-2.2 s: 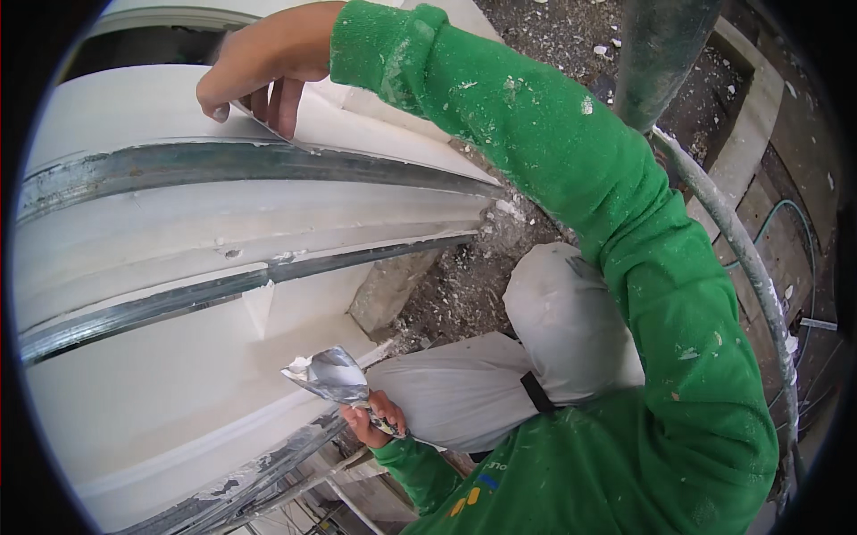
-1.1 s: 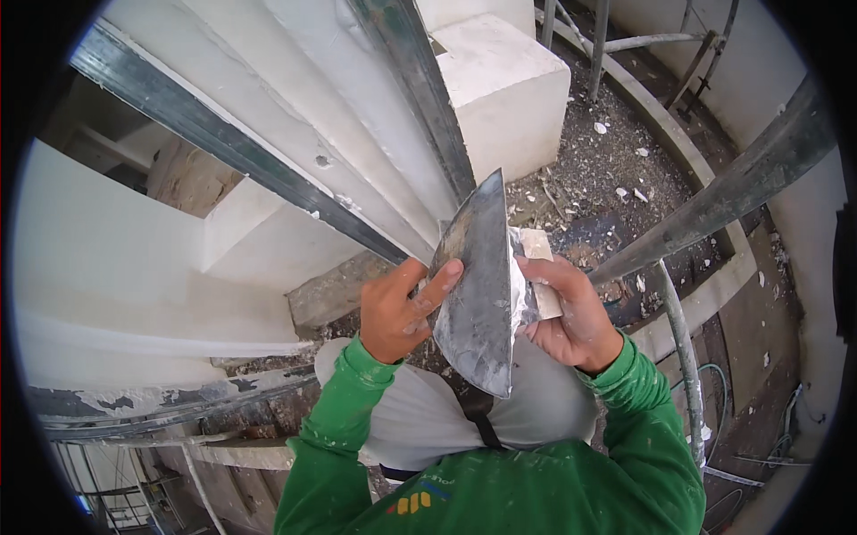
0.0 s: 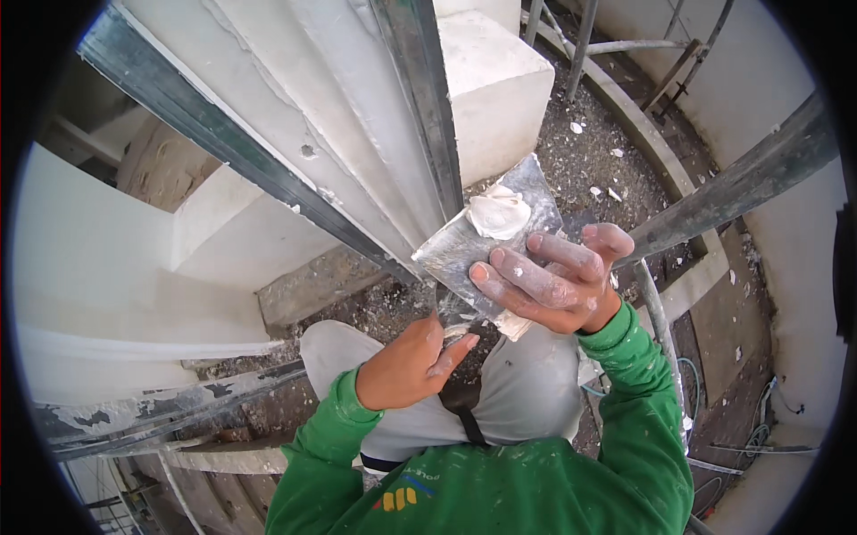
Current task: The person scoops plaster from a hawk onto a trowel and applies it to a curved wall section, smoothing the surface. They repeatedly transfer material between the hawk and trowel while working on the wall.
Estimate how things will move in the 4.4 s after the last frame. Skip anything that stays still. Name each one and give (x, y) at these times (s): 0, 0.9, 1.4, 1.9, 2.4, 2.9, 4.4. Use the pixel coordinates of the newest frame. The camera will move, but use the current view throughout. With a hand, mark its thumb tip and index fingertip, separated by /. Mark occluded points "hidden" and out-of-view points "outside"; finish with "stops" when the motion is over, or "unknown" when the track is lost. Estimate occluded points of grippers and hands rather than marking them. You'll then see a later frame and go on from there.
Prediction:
wide putty knife with handle: (453, 305) (379, 329) (306, 395) (298, 410) (289, 400) (294, 380) (478, 296)
small rectangular steel scraper: (489, 241) (548, 211) (483, 227) (467, 235) (462, 230) (458, 188) (546, 289)
left hand: (453, 338)/(446, 320) (374, 375)/(375, 360) (328, 427)/(316, 413) (323, 443)/(313, 440) (313, 435)/(300, 426) (314, 417)/(303, 407) (413, 352)/(453, 315)
right hand: (501, 277)/(486, 278) (560, 211)/(552, 211) (490, 223)/(488, 224) (466, 230)/(466, 230) (458, 215)/(455, 219) (464, 172)/(454, 175) (537, 276)/(526, 246)

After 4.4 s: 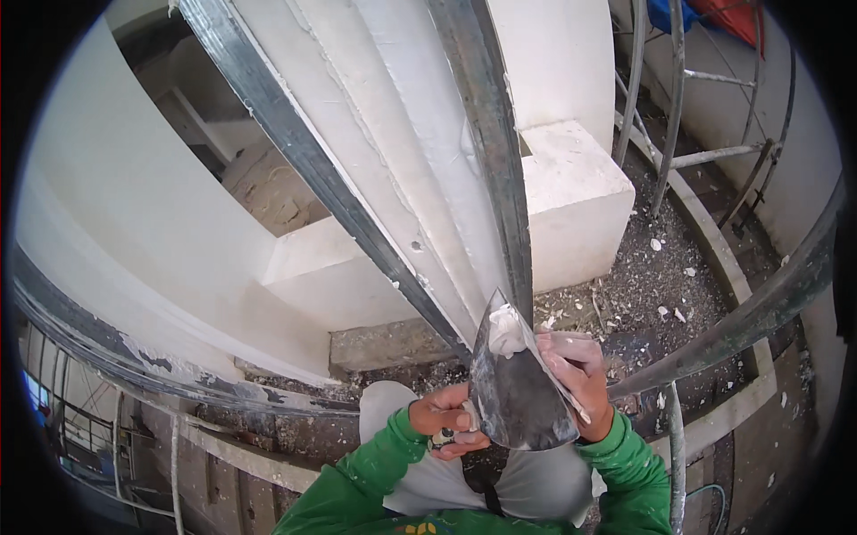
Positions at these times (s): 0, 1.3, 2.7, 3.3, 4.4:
wide putty knife with handle: (516, 385) (439, 384) (379, 359) (409, 352) (358, 423)
small rectangular steel scraper: (562, 388) (494, 356) (502, 367) (622, 353) hidden
left hand: (454, 414)/(493, 395) (415, 439)/(434, 429) (377, 409)/(380, 386) (400, 410)/(406, 417) (366, 480)/(381, 472)
right hand: (561, 378)/(552, 354) (481, 354)/(482, 347) (502, 377)/(501, 371) (610, 391)/(623, 352) (435, 379)/(423, 367)

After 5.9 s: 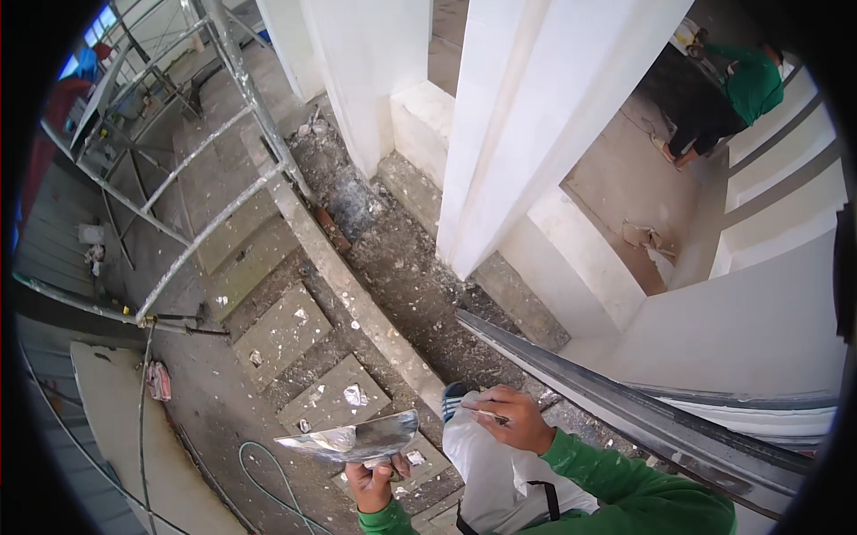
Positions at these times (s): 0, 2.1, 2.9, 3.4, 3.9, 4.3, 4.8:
wide putty knife with handle: (359, 440) (155, 445) (187, 141) (297, 24) outside outside outside
left hand: (383, 468)/(382, 448) (195, 497)/(193, 470) (192, 178)/(201, 181) (280, 63)/(295, 67) outside/(352, 19) (349, 8)/(356, 24) (376, 13)/(398, 16)

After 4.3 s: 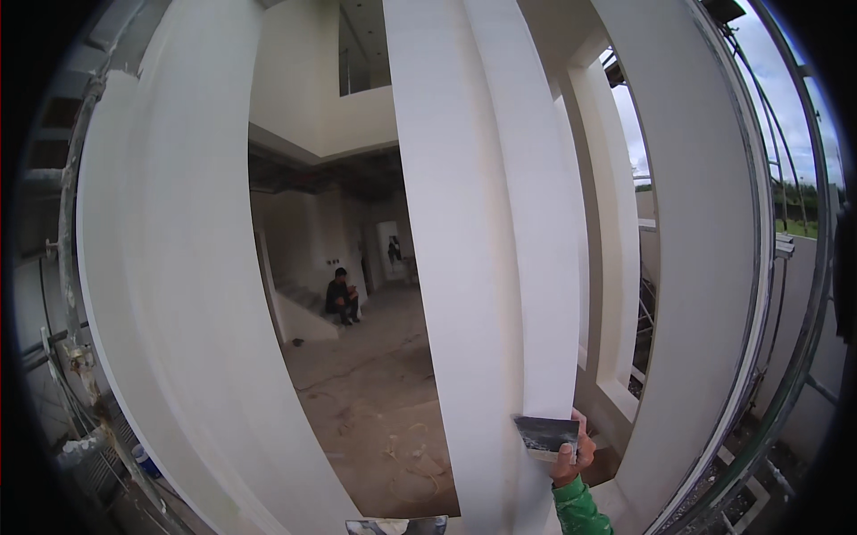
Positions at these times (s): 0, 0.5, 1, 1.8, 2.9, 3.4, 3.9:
wide putty knife with handle: (396, 527) (429, 517) (400, 514) outside outside outside outside
small rectangular steel scraper: (546, 437) (547, 433) (558, 423) outside outside outside outside
right hand: (567, 444)/(570, 419) (562, 441)/(564, 421) (583, 427)/(583, 418) outside outside outside outside

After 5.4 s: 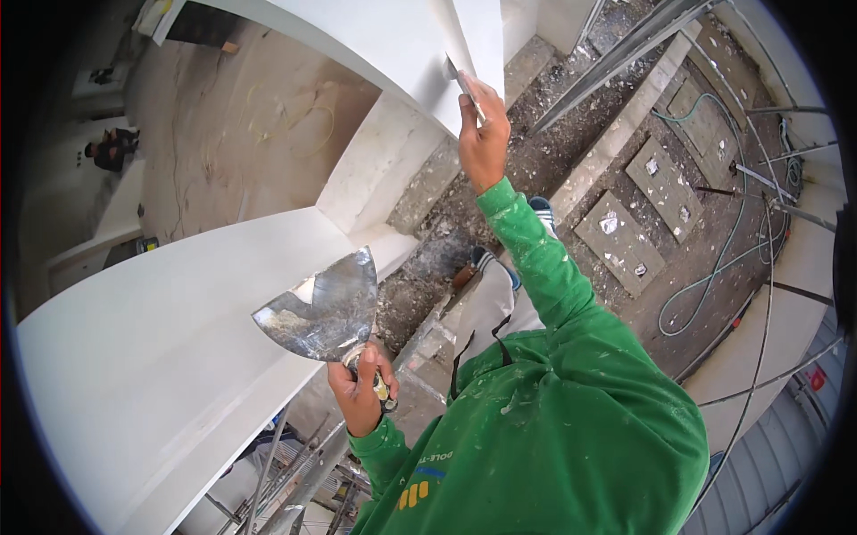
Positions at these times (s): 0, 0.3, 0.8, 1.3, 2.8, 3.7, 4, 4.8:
wide putty knife with handle: (325, 312) (325, 319) (332, 319) (330, 315) (331, 312) (344, 316) (397, 362) (367, 332)
small rectangular steel scraper: (463, 86) (449, 70) (431, 75) (451, 73) (372, 134) (388, 142) (368, 318) (412, 104)
left hand: (368, 352)/(361, 338) (364, 355)/(359, 346) (366, 357)/(362, 347) (365, 354)/(362, 348) (364, 353)/(359, 342) (359, 364)/(368, 344) (354, 369)/(373, 328) (369, 377)/(366, 328)
right hand: (466, 99)/(465, 75) (455, 88)/(456, 64) (421, 97)/(431, 63) (454, 91)/(456, 65) (396, 162)/(392, 123) (408, 163)/(394, 127) (405, 321)/(355, 307) (421, 133)/(419, 91)

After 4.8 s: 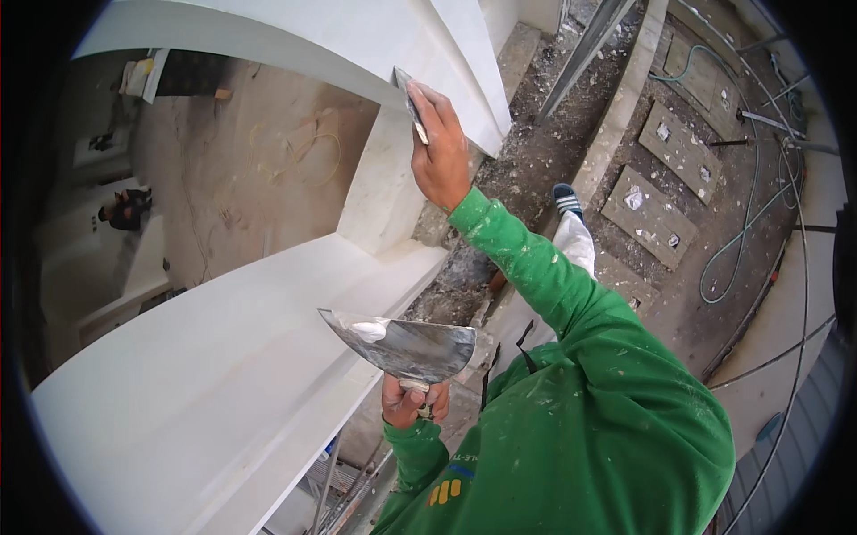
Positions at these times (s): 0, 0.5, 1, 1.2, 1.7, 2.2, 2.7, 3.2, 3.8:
wide putty knife with handle: (406, 348) (441, 343) (372, 292) (256, 365) (346, 336) (355, 338) (354, 332) (359, 312) (399, 356)
small rectangular steel scraper: (410, 103) (467, 309) (478, 285) (476, 182) (440, 64) (427, 88) (447, 61) (415, 104) (440, 240)
left hand: (414, 395)/(404, 344) (428, 398)/(444, 341) (443, 368)/(437, 345) (348, 398)/(340, 376) (398, 374)/(384, 354) (400, 372)/(390, 358) (400, 370)/(385, 347) (406, 356)/(387, 327) (398, 403)/(402, 350)
right hand: (426, 131)/(414, 87) (535, 308)/(454, 311) (525, 326)/(456, 346) (516, 191)/(463, 184) (452, 86)/(449, 59) (431, 122)/(428, 75) (448, 88)/(448, 55) (427, 128)/(416, 93) (476, 230)/(420, 216)

